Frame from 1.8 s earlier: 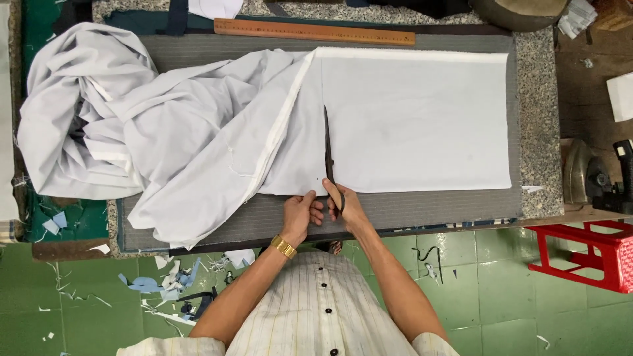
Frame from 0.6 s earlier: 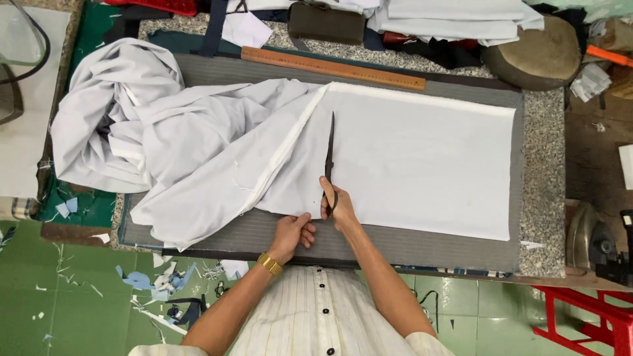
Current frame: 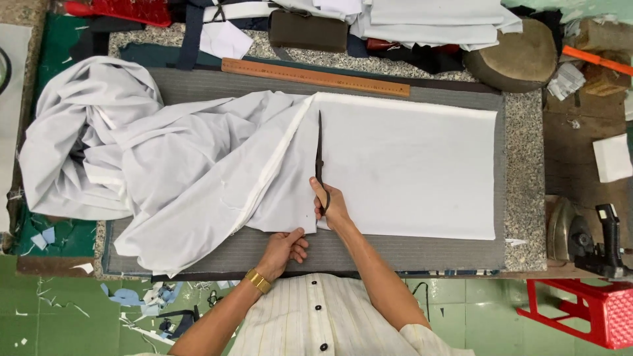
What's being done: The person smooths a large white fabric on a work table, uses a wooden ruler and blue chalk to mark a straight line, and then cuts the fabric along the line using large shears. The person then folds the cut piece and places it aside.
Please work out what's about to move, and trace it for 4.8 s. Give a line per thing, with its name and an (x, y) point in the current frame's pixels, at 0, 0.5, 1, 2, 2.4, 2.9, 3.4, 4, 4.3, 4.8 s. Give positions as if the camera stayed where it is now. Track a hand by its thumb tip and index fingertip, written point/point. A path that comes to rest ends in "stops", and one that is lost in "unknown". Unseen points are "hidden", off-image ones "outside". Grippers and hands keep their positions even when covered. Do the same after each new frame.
large dark shears: (319, 164) (315, 141) (316, 143) (348, 198) (462, 242) (516, 209) (523, 190) stops
large crumpled white fabric: (163, 163) (167, 162) (167, 162) (162, 164) (175, 133) (171, 153) stops
rectangular white fabric piece: (408, 166) (408, 166) (408, 166) (408, 166) (408, 166) (408, 166) (408, 166) (408, 168) (405, 165) (410, 144)
left hand: (303, 229)/(305, 238) (303, 229)/(304, 242) (303, 227)/(305, 238) (282, 206)/(286, 215) (152, 137)/(158, 129) (330, 222)/(319, 207) (332, 219)/(317, 210) (329, 217)/(316, 215) (330, 220)/(322, 221) (340, 150)/(336, 153)
right hand: (310, 176)/(310, 195) (311, 148)/(309, 173) (312, 150)/(312, 174) (346, 227)/(344, 225) (439, 258)/(433, 255) (493, 223)/(506, 225) (504, 215)/(521, 206) (480, 241)/(480, 229) (484, 235)/(482, 231) (508, 166)/(507, 162)

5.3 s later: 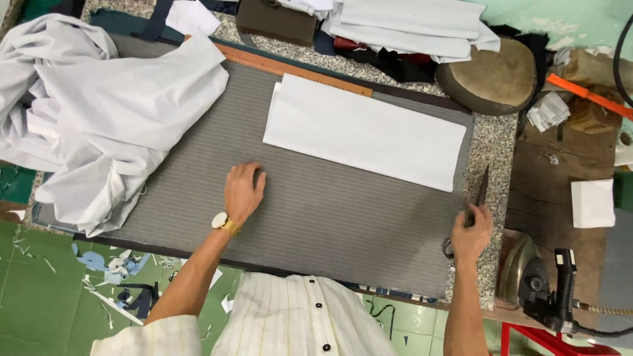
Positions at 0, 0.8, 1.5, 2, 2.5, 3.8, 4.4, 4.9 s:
large crumpled white fabric: (104, 114) (104, 114) (93, 104) (92, 125) (88, 108) (125, 129) (142, 107) (151, 215)
left hand: (263, 173)/(260, 166) (255, 189)/(247, 172) (99, 127)/(98, 138) (171, 151)/(176, 139) (90, 119)/(27, 113) (164, 154)/(162, 153) (121, 105)/(89, 99) (132, 192)/(146, 181)
right hand: (463, 212)/(472, 204) (454, 217)/(460, 213) (392, 215)/(393, 207) (281, 187)/(279, 182) (236, 192)/(235, 188) (251, 198)/(249, 196) (269, 203)/(267, 199) (171, 220)/(198, 142)

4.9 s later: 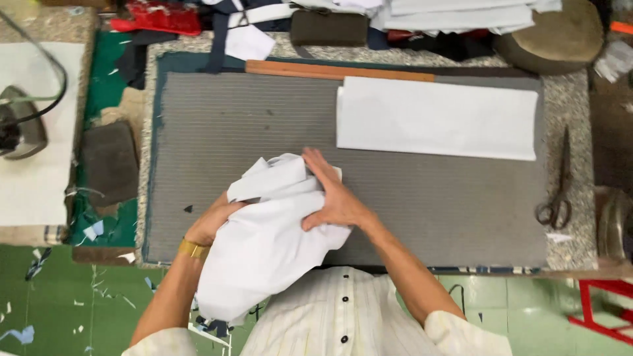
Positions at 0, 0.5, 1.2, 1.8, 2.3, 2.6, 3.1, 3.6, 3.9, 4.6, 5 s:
large crumpled white fabric: (269, 232) (355, 203) (507, 340) (582, 285) hidden hidden hidden hidden hidden hidden hidden
rectangular white fabric piece: (437, 119) (437, 119) (437, 119) (437, 119) (437, 119) (437, 119) (432, 119) (395, 141) (342, 173) (350, 177) (411, 75)
left hand: (260, 213)/(265, 201) (355, 154)/(352, 150) (529, 336)/(523, 323) (514, 249)/(516, 237) (522, 244)/(521, 233) (441, 174)/(432, 160) (360, 135)/(341, 134) (327, 170)/(315, 166) (249, 194)/(231, 188) (267, 151)/(267, 149) (269, 31)/(278, 25)
right hand: (302, 233)/(304, 157) (377, 228)/(379, 199) (512, 325)/(503, 321) (531, 268)/(525, 274) (473, 295)/(475, 297) unknown

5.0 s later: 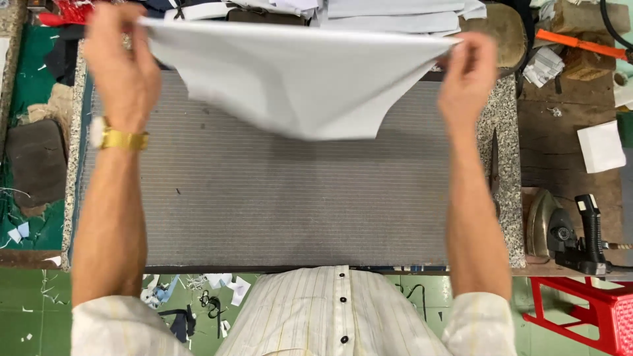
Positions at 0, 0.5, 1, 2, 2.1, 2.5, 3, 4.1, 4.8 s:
rectangular white fabric piece: (302, 74) (321, 114) (316, 157) (316, 163) (316, 163) (314, 166) (314, 162) (324, 153) (324, 153)
wooden ruler: (275, 72) (275, 72) (275, 72) (276, 61) (275, 53) stops
left hand: (140, 26)/(145, 20) (210, 177)/(215, 173) (234, 231)/(237, 227) (276, 83)/(267, 66) (279, 77)/(269, 59) (290, 104)/(287, 87) (317, 121)/(322, 95) (244, 102)/(241, 102) (213, 127)/(211, 138)
right hand: (459, 48)/(454, 44) (443, 171)/(439, 169) (408, 225)/(404, 222) (401, 110)/(404, 95) (401, 107)/(405, 92) (403, 104)/(404, 99) (404, 109)/(402, 100) (460, 92)/(453, 92) (485, 148)/(474, 148)

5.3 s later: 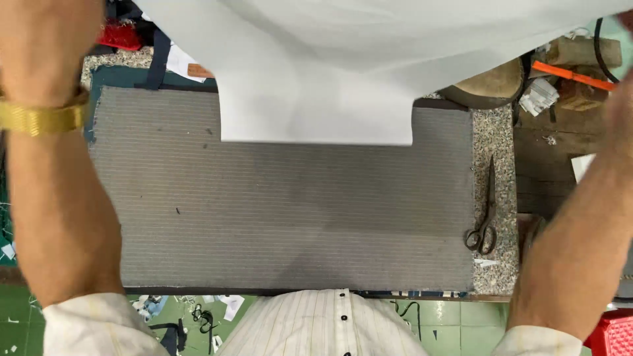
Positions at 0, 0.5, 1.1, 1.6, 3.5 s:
rectangular white fabric piece: (315, 156) (301, 120) (313, 131) (313, 148) (311, 172)
wooden ruler: (200, 71) (200, 71) (200, 71) (200, 71) (143, 131)

